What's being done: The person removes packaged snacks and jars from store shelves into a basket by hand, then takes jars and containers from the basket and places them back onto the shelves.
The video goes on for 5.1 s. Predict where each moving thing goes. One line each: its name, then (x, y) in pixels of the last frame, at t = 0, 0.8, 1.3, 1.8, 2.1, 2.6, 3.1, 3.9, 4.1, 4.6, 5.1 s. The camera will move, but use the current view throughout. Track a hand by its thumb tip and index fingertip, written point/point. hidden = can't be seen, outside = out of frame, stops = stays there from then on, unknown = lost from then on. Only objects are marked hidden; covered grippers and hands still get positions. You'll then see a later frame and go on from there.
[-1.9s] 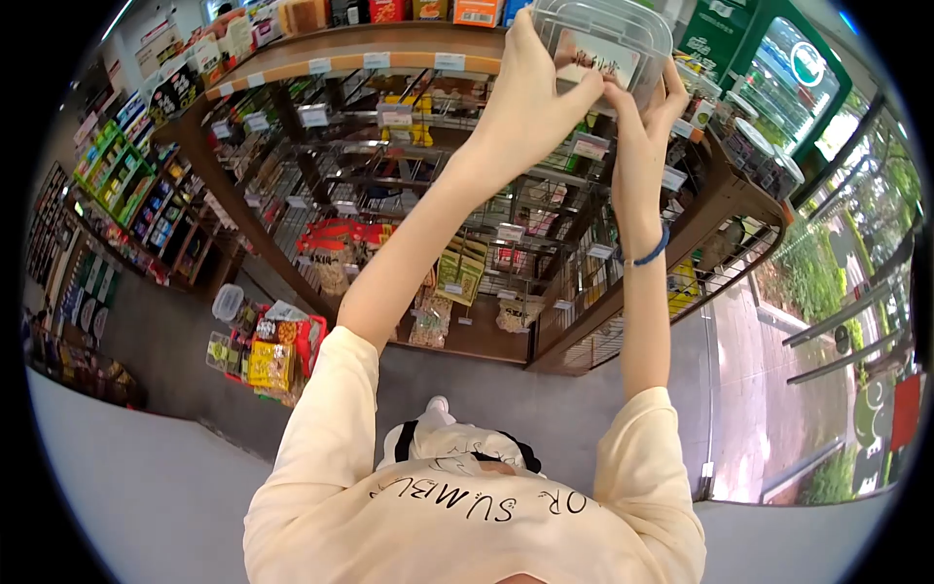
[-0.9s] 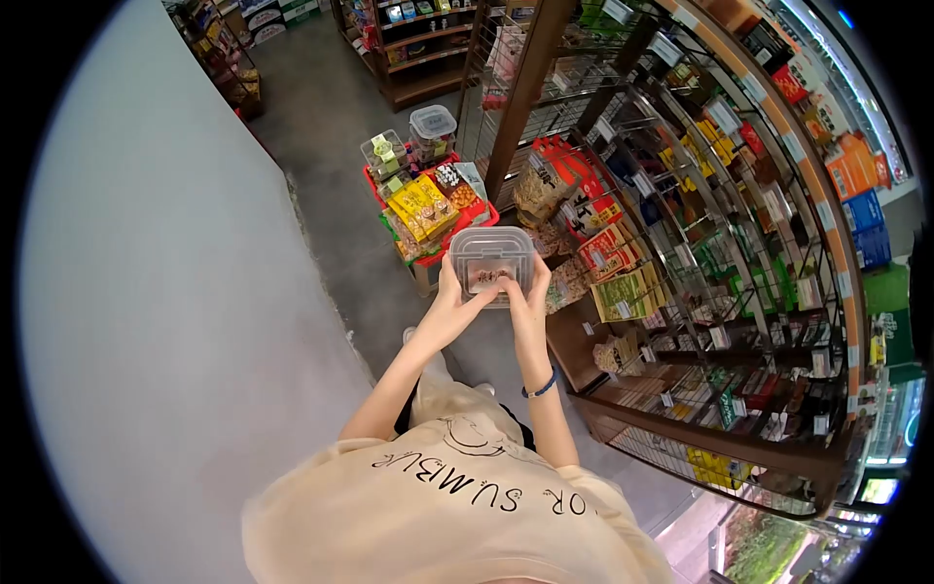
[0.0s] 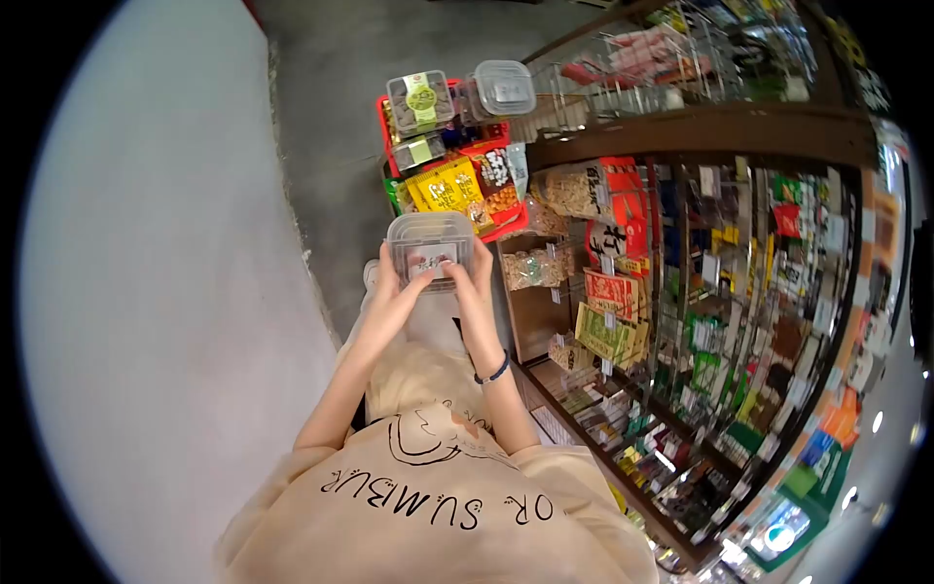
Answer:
clear lidded plastic snack container with white label: (430, 248) (441, 145) (422, 87) (420, 81) (420, 83) stops
left hand: (429, 271)/(402, 240) (448, 147)/(415, 139) (420, 86)/(400, 87) (423, 77)/(402, 75) (419, 86)/(399, 82) (407, 85)/(386, 92) (359, 133)/(348, 128) (557, 348)/(562, 346) (554, 402)/(552, 398) (607, 521)/(596, 524) (712, 562)/(731, 558)
right hand: (450, 266)/(471, 236) (463, 149)/(472, 129) (438, 84)/(454, 76) (436, 75)/(450, 72) (436, 77)/(451, 73) (437, 84)/(451, 81) (418, 155)/(432, 143) (516, 365)/(520, 348) (515, 399)/(521, 384) (554, 478)/(558, 466) (681, 555)/(689, 556)

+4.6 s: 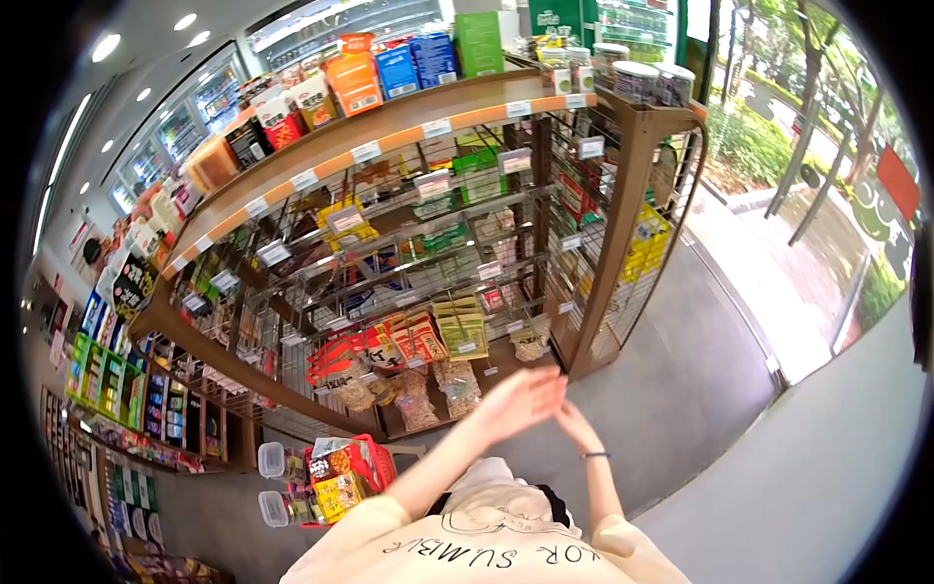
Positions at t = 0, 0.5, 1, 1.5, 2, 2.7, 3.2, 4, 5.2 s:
small snack jar with pale lid: (556, 70) (556, 70) (547, 68) (553, 70) (540, 50) (380, 127) (243, 384) (315, 563) (273, 513)
left hand: (531, 370)/(557, 370) (554, 131)/(541, 93) (552, 73)/(517, 61) (563, 84)/(543, 94) (563, 75)/(527, 59) (428, 156)/(338, 128) (267, 394)/(224, 399) (324, 564)/(309, 570) (280, 511)/(273, 521)
right hand: (549, 407)/(547, 396) (597, 180)/(605, 156) (556, 82)/(581, 60) (555, 86)/(575, 61) (543, 78)/(567, 42) (419, 200)/(424, 99) (295, 426)/(251, 371) (334, 577)/(311, 552) (277, 506)/(267, 499)

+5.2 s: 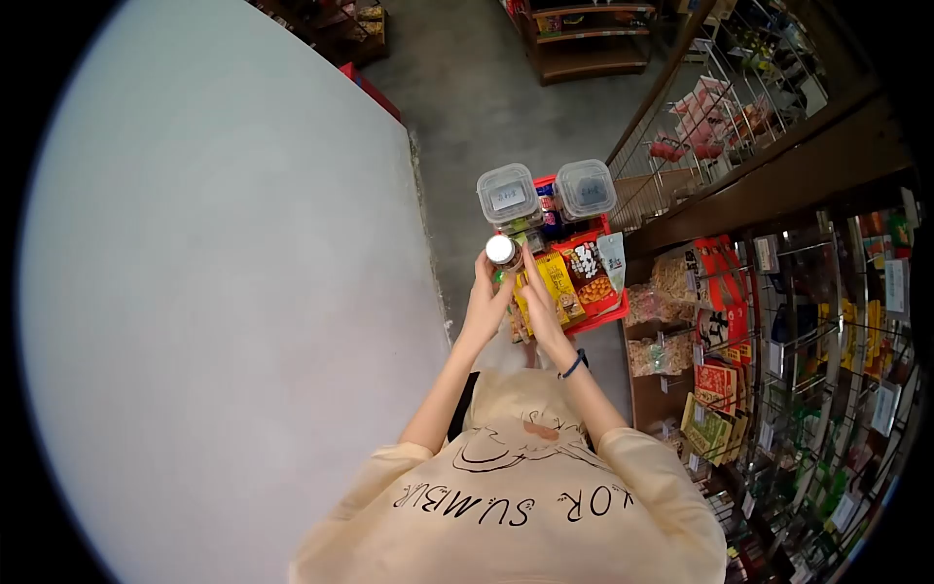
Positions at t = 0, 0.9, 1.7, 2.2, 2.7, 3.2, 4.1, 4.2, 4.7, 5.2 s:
clear lidded plastic snack container with white label: (585, 190) (585, 190) (585, 190) (583, 191) (587, 202) (585, 207) (582, 215) stops
small snack jar with pale lid: (504, 255) (487, 189) (496, 191) stops
left hand: (512, 276)/(490, 247) (485, 206)/(475, 185) (494, 208)/(486, 182) (488, 209)/(474, 186) (477, 226)/(465, 204) (473, 227)/(463, 206) (491, 221)/(479, 192) (490, 222)/(478, 193) (460, 235)/(452, 210) (487, 323)/(490, 295)
right hand: (521, 285)/(527, 244) (490, 203)/(507, 181) (489, 207)/(517, 179) (573, 203)/(599, 196) (569, 228)/(593, 216) unknown

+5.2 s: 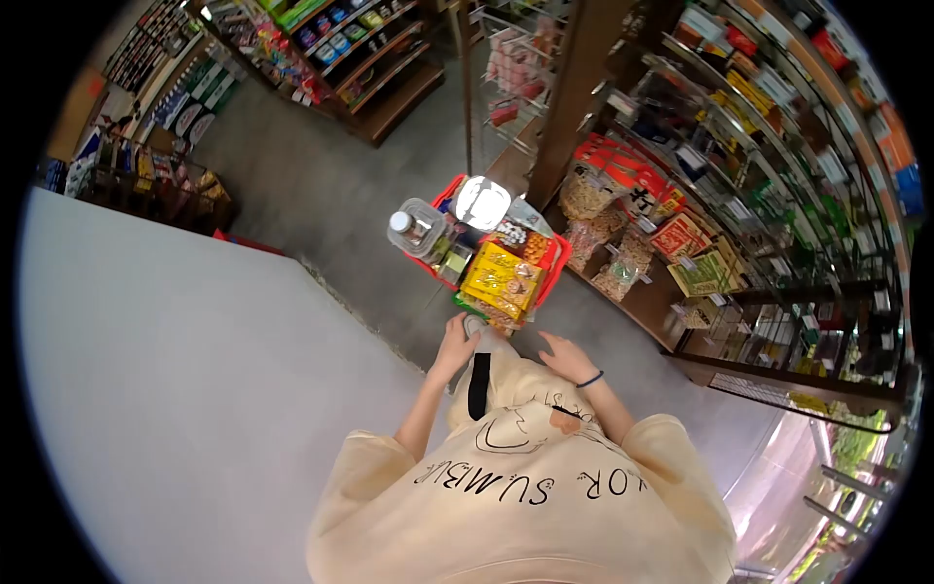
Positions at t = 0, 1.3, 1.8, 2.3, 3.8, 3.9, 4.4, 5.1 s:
small snack jar with pale lid: hidden hidden hidden hidden (787, 411) (760, 409) (547, 435) (593, 263)
left hand: (477, 333)/(462, 312) (856, 422)/(868, 409) unknown
right hand: (541, 354)/(541, 331) (822, 432)/(829, 421) unknown

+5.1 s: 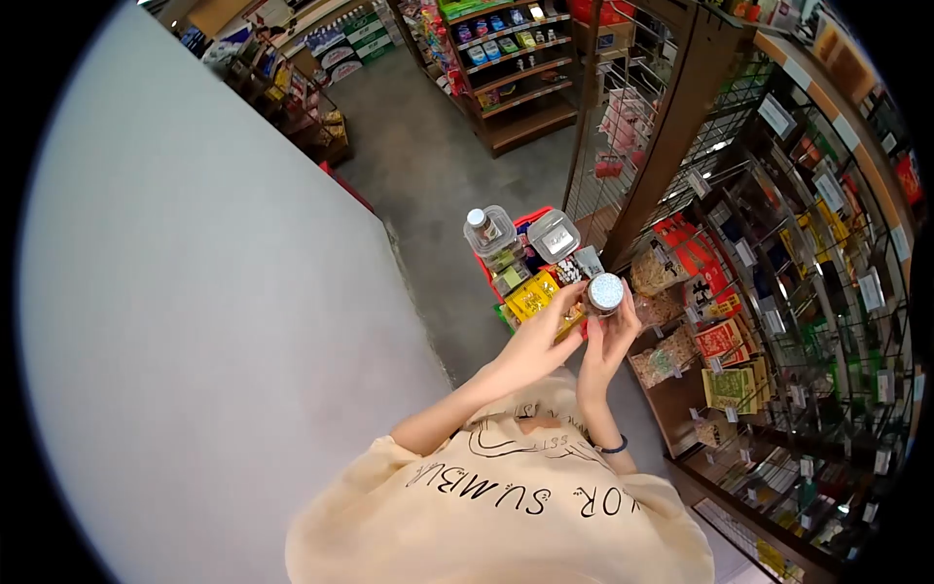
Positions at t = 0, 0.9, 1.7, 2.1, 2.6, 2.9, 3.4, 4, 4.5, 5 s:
small snack jar with pale lid: (603, 296) (518, 178) (494, 195) (492, 203) stops
left hand: (579, 334)/(581, 283) (501, 181)/(509, 178) (485, 196)/(491, 192) (483, 203)/(490, 200) (481, 204)/(488, 203) (476, 201)/(486, 204) (459, 218)/(466, 217) (468, 311)/(470, 309) (569, 416)/(577, 409) (570, 515)/(581, 505)
right hand: (594, 318)/(623, 292) (501, 201)/(532, 176) (494, 203)/(504, 189) (497, 211)/(503, 197) (495, 207)/(497, 193) (497, 204)/(496, 196) (520, 252)/(525, 248) (550, 419)/(551, 424) (547, 471)/(547, 469) (546, 509)/(543, 507)

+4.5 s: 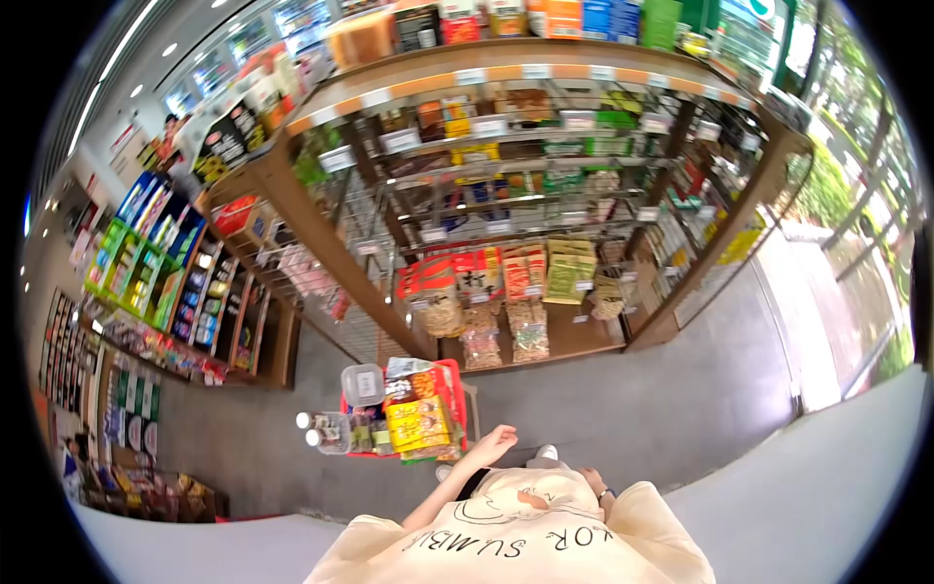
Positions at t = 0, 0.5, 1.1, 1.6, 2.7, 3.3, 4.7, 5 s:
left hand: (514, 439)/(513, 429) (613, 461)/(610, 448) (595, 433)/(592, 418) (573, 367)/(568, 355) (621, 343)/(611, 334) (641, 380)/(630, 372) (477, 442)/(462, 434) (461, 446)/(446, 441)
right hand: (579, 470)/(579, 470) (619, 477)/(616, 480) (608, 481)/(610, 479) (628, 421)/(626, 425) (670, 371)/(667, 376) (682, 404)/(677, 410) (553, 394)/(557, 390) (542, 388)/(544, 388)

